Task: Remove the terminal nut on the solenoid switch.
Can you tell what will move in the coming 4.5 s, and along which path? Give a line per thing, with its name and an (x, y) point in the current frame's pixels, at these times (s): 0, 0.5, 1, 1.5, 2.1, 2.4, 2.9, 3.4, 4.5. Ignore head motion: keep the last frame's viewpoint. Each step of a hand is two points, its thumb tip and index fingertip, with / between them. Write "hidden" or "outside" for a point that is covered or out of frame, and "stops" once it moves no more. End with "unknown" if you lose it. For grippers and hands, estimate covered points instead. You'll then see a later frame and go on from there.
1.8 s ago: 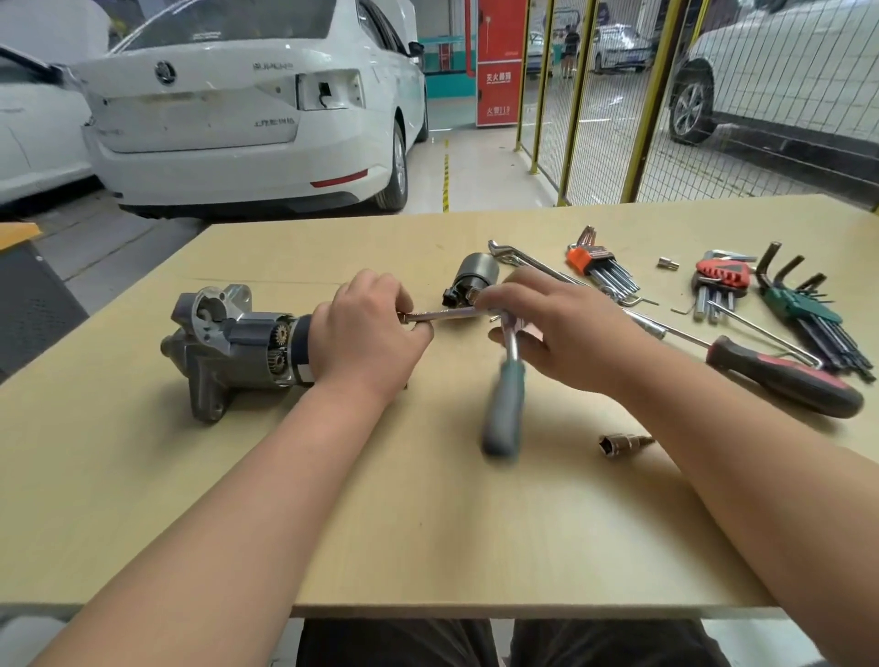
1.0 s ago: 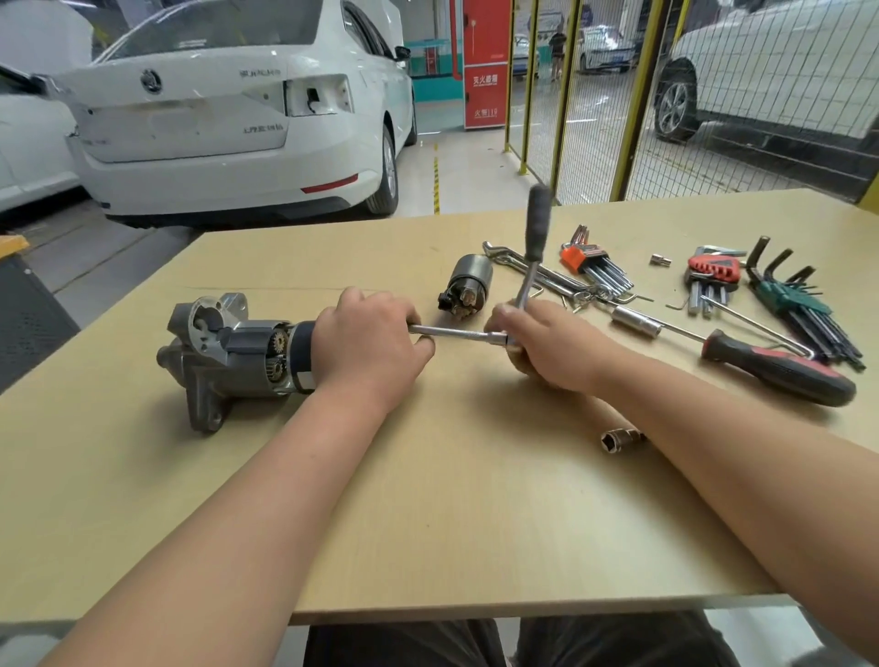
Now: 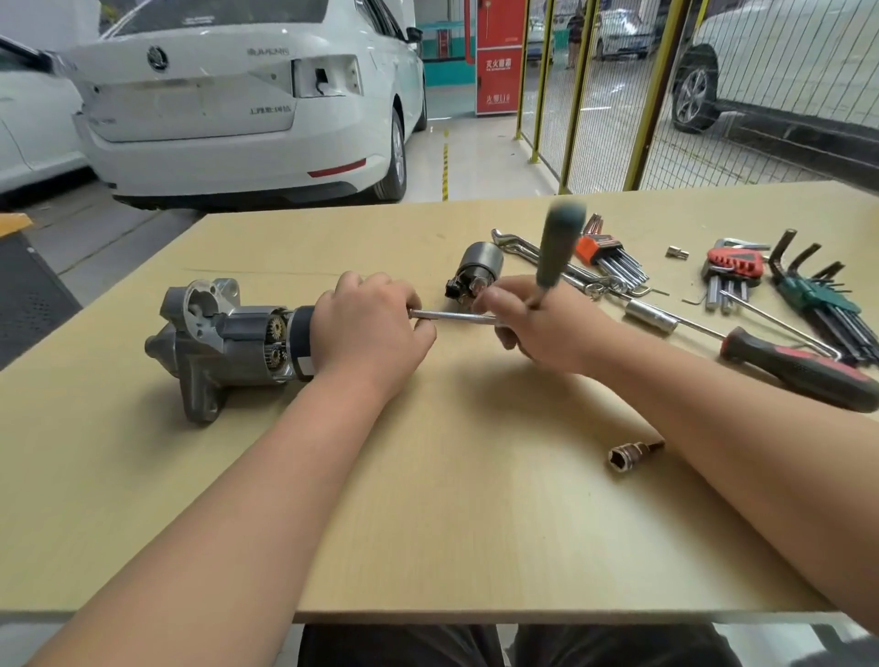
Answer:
green-handled ratchet wrench with extension: (538, 292) (558, 280) (569, 271) (568, 266) (565, 260) (549, 270) (550, 277) (551, 270) (549, 298)
silver starter drive housing: (213, 347) (198, 323) (223, 339) (223, 312) (220, 316) (221, 310) (228, 324) (229, 328) (214, 347)
black cylindrical motor body with yellow lead: (308, 342) (355, 334) (371, 340) (363, 366) (361, 374) (356, 372) (385, 374) (386, 377) (315, 333)
long through bolt: hidden (393, 374) (413, 386) stops
left hand: (427, 313)/(417, 302) (400, 329)/(341, 299) (407, 330)/(376, 302) (413, 334)/(407, 315) (413, 334)/(429, 323) (430, 314)/(430, 330) (439, 310)/(440, 315) (431, 309)/(437, 309) (430, 302)/(419, 312)
right hand: (482, 290)/(479, 321) (498, 285)/(480, 327) (515, 281)/(503, 327) (515, 279)/(507, 325) (517, 268)/(507, 317) (512, 277)/(508, 310) (511, 281)/(504, 318) (509, 298)/(503, 313) (512, 311)/(491, 290)

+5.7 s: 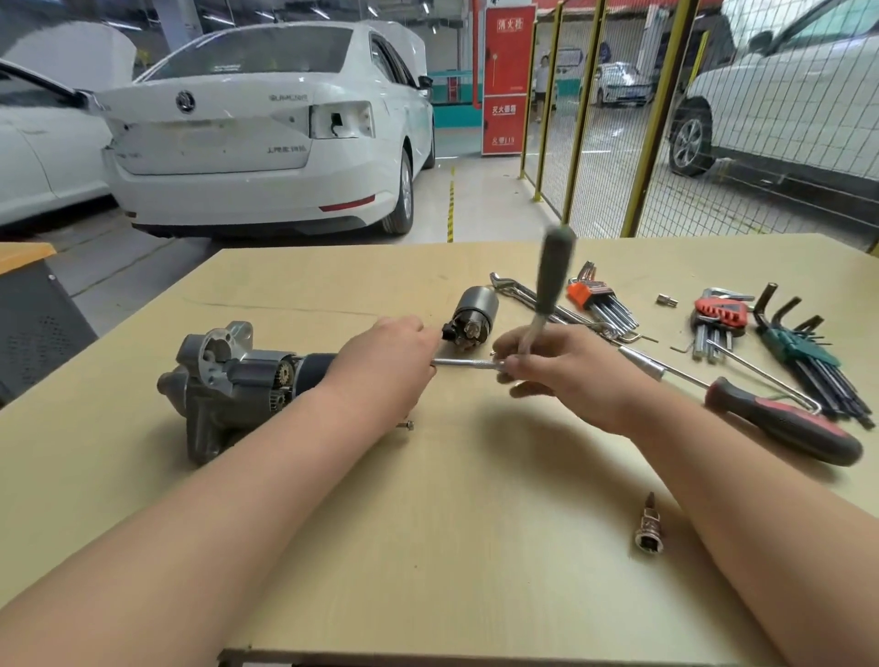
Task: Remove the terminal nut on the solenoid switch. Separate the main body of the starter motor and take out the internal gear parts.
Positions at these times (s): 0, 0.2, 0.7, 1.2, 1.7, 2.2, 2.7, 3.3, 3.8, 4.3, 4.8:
green-handled ratchet wrench with extension: (534, 327) (529, 315) (532, 315) (532, 318) (591, 305) (482, 374) (484, 471) stops
silver starter drive housing: (222, 388) (223, 387) (228, 387) (225, 385) (191, 355) (205, 373) (244, 384) (258, 387) (234, 376) (237, 386) (236, 388)
black cylindrical motor body with yellow lead: (319, 373) (316, 373) (317, 376) (316, 379) (341, 390) (364, 394) (353, 387) (367, 388) (368, 390) (376, 385) (377, 388)
long through bolt: hidden hidden hidden hidden hidden hidden hidden (427, 355) (434, 354) (562, 378) hidden
long through bolt: (405, 425) (401, 427) (400, 427) (403, 426) (393, 422) (400, 419) (415, 420) (415, 420) (415, 420) (415, 420) (428, 415)
left hand: (429, 356)/(428, 348) (426, 347)/(426, 354) (429, 352)/(426, 354) (427, 354)/(420, 348) (353, 322)/(322, 310) (353, 317)/(364, 307) (213, 294)/(262, 314) (229, 280)/(272, 312) (362, 406)/(341, 357) (386, 433)/(362, 345) (387, 429)/(360, 352)
right hand: (504, 364)/(496, 359) (503, 338)/(498, 368) (503, 331)/(497, 357) (498, 345)/(494, 360) (551, 335)/(546, 347) (487, 380)/(494, 381) (401, 347)/(411, 372) (434, 361)/(427, 363) (450, 350)/(462, 359) (573, 372)/(592, 383) (440, 401)/(463, 404)

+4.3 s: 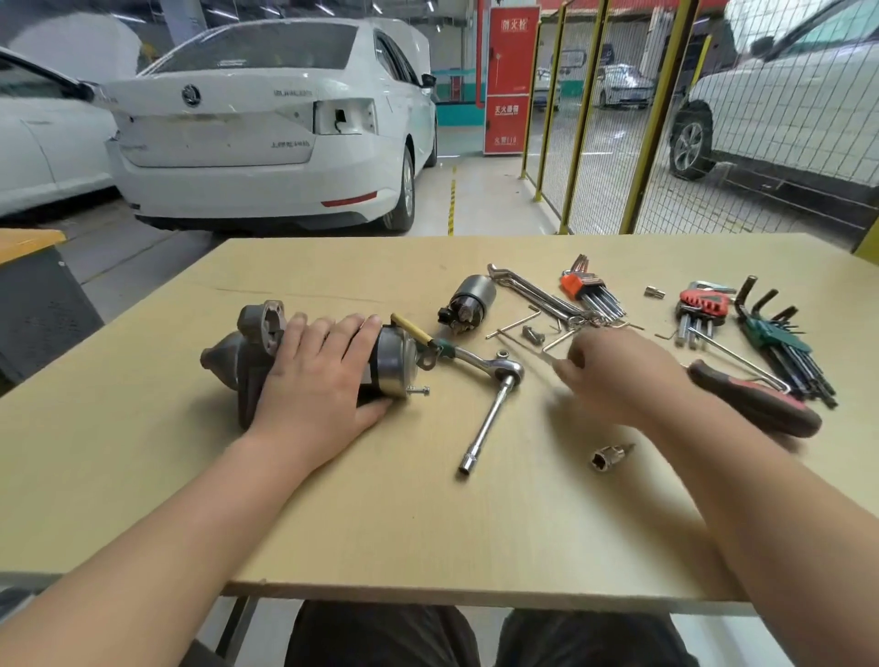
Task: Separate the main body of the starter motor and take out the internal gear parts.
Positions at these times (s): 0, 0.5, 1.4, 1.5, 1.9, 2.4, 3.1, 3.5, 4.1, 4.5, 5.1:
silver starter drive housing: (250, 358) (250, 360) (245, 362) (246, 359) (222, 340) (270, 360) (332, 366) (338, 366) (280, 358) (269, 368) (249, 353)
black cylindrical motor body with yellow lead: (378, 362) (379, 364) (391, 364) (407, 341) (368, 286) (350, 312) (283, 334) stops
pinion drive gear assembly: hidden hidden hidden hidden hidden (304, 382) (335, 393) (355, 401) (306, 376) (301, 407) (272, 366)
long through bolt: (418, 392) (426, 390) (500, 370) (508, 368) (536, 361) stops
left hand: (386, 406)/(366, 324) (388, 402)/(364, 330) (415, 397)/(376, 328) (390, 393)/(373, 337) (287, 346)/(313, 333) (274, 323)/(266, 337) (349, 369)/(358, 345) (335, 336)/(328, 321) (215, 303)/(254, 337) (244, 320)/(257, 345) (201, 297)/(226, 349)
right hand: (561, 352)/(579, 364) (437, 375)/(459, 379) (372, 373)/(402, 324) (390, 332)/(423, 310) (356, 309)/(386, 263) (383, 328)/(390, 270) (363, 304)/(353, 315) (370, 308)/(352, 304) (350, 436)/(331, 335) (271, 374)/(255, 355) (283, 320)/(285, 313)

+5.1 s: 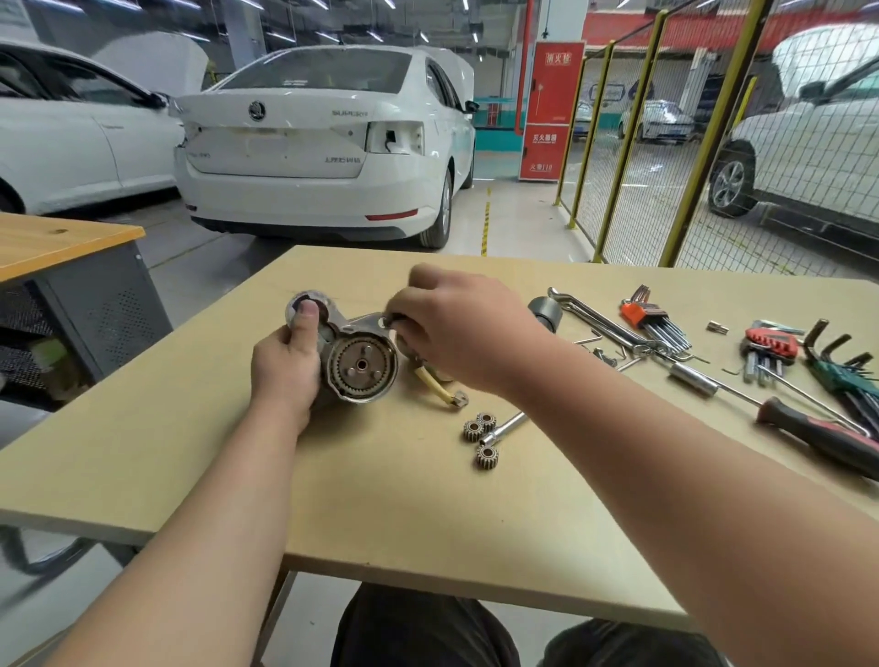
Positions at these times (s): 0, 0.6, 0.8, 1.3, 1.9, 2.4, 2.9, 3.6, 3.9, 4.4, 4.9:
silver starter drive housing: (343, 352) (378, 371) (378, 370) (378, 370) (404, 401) (395, 388) (380, 355) (224, 378) (268, 375) (267, 353) (267, 353)
black cylindrical motor body with yellow lead: (429, 369) (429, 369) (429, 369) (429, 369) (429, 369) (429, 369) (429, 369) (429, 369) (429, 369) (429, 369) (430, 337)
pinion drive gear assembly: (361, 366) (390, 399) (391, 398) (392, 397) hidden hidden (420, 417) (420, 417) (344, 380) (375, 369) (382, 351)
black rubber block: (393, 325) (473, 374) (486, 378) (487, 394) hidden hidden hidden hidden (496, 388) stops
left hand: (311, 297)/(322, 346) (353, 325)/(346, 355) (347, 321)/(351, 343) (350, 317)/(346, 352) (395, 341)/(383, 308) (380, 306)/(377, 319) (343, 273)/(341, 271) (164, 328)/(179, 306) (188, 313)/(209, 318) (358, 402)/(350, 385) (392, 390)/(369, 383)
right hand: (398, 324)/(395, 318) (473, 357)/(475, 366) (506, 370)/(485, 372) (502, 383)/(485, 382) (431, 329)/(413, 336) (404, 335)/(402, 348) (384, 304)/(395, 286) (386, 368)/(391, 341) (326, 384)/(355, 366) (343, 363)/(375, 342) (435, 352)/(442, 304)

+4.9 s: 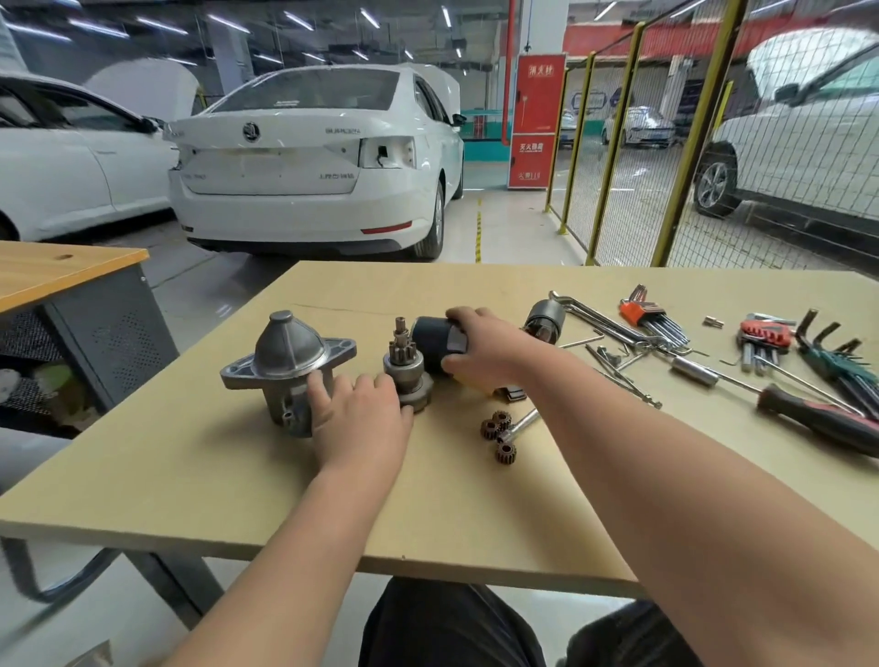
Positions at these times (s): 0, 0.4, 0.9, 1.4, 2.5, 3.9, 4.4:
green-handled ratchet wrench with extension: (522, 424) (532, 415) (561, 330) (717, 296) (731, 355) (738, 380) (738, 380)
long through bolt: (621, 375) (621, 375) (621, 375) (621, 375) (621, 375) (596, 364) (537, 305)
long through bolt: (611, 380) (611, 380) (611, 380) (611, 380) (611, 380) (595, 369) (524, 304)
chrome bit socket: (706, 472) (706, 472) (706, 472) (706, 472) (710, 431) hidden hidden
left hand: (409, 394)/(386, 389) (406, 387)/(391, 382) (537, 389)/(520, 354) (610, 275)/(594, 331) (718, 427)/(687, 420) (600, 364)/(590, 364) (549, 316)/(572, 333)
right hand: (447, 357)/(450, 311) (478, 314)/(492, 314) (563, 335)/(582, 356) (692, 272)/(680, 330) (708, 370)/(735, 383) (625, 377)/(625, 384) (644, 331)/(641, 352)

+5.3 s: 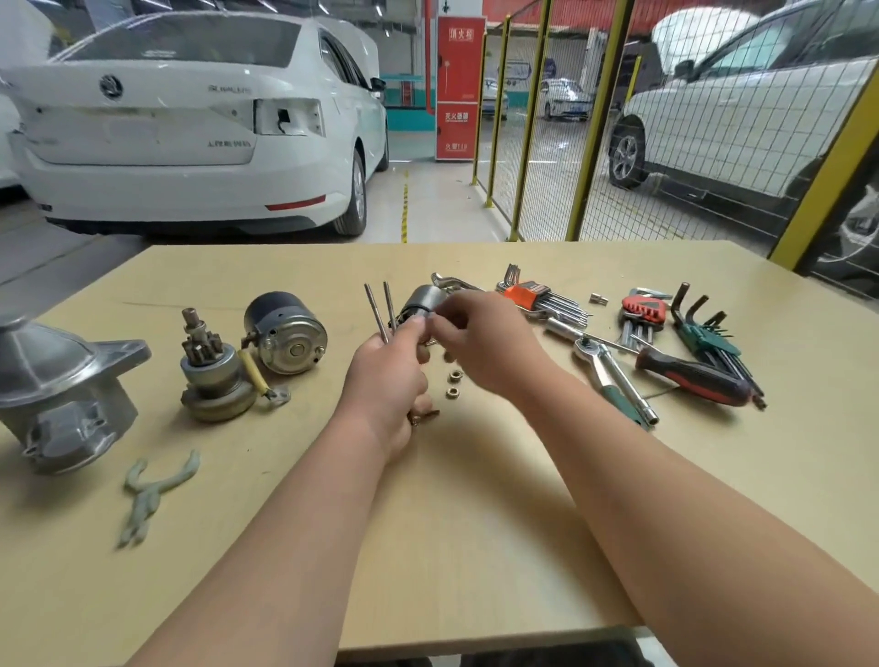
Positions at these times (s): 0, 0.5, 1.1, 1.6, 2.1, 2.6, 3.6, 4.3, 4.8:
black rubber block: (367, 393) (367, 393) (367, 393) (367, 393) (367, 393) (367, 393) hidden (335, 395) (323, 398)
long through bolt: (391, 311) (393, 330) (330, 379) (310, 411) (291, 372) (258, 367) (277, 411) (276, 377) (270, 403)
long through bolt: (376, 312) (384, 336) (324, 382) (304, 411) (284, 371) (249, 365) (269, 408) (268, 377) (259, 393)
small planet gear: (331, 453) (331, 453) (331, 453) (331, 453) (331, 453) (332, 454) (324, 426) (317, 438) (317, 438)
small planet gear: (342, 489) (342, 489) (342, 489) (342, 489) (342, 489) (345, 482) hidden (339, 441) (339, 441)
short steel screws: (431, 330) (413, 352) (344, 384) (335, 405) (313, 425) (290, 445) (293, 430) (285, 416) (285, 416)
left hand: (417, 319)/(425, 333) (418, 322)/(430, 336) (352, 331)/(375, 356) (330, 378)/(349, 380) (274, 411)/(285, 412) (242, 412)/(257, 411) (273, 417)/(262, 424) (271, 391)/(272, 409) (242, 426)/(246, 419)
right hand: (432, 319)/(430, 334) (411, 319)/(400, 323) (358, 337)/(356, 344) (338, 373)/(340, 386) (361, 371)/(355, 381) (298, 497)/(316, 415) (282, 436)/(309, 409) (352, 367)/(324, 358) (385, 369)/(360, 353)

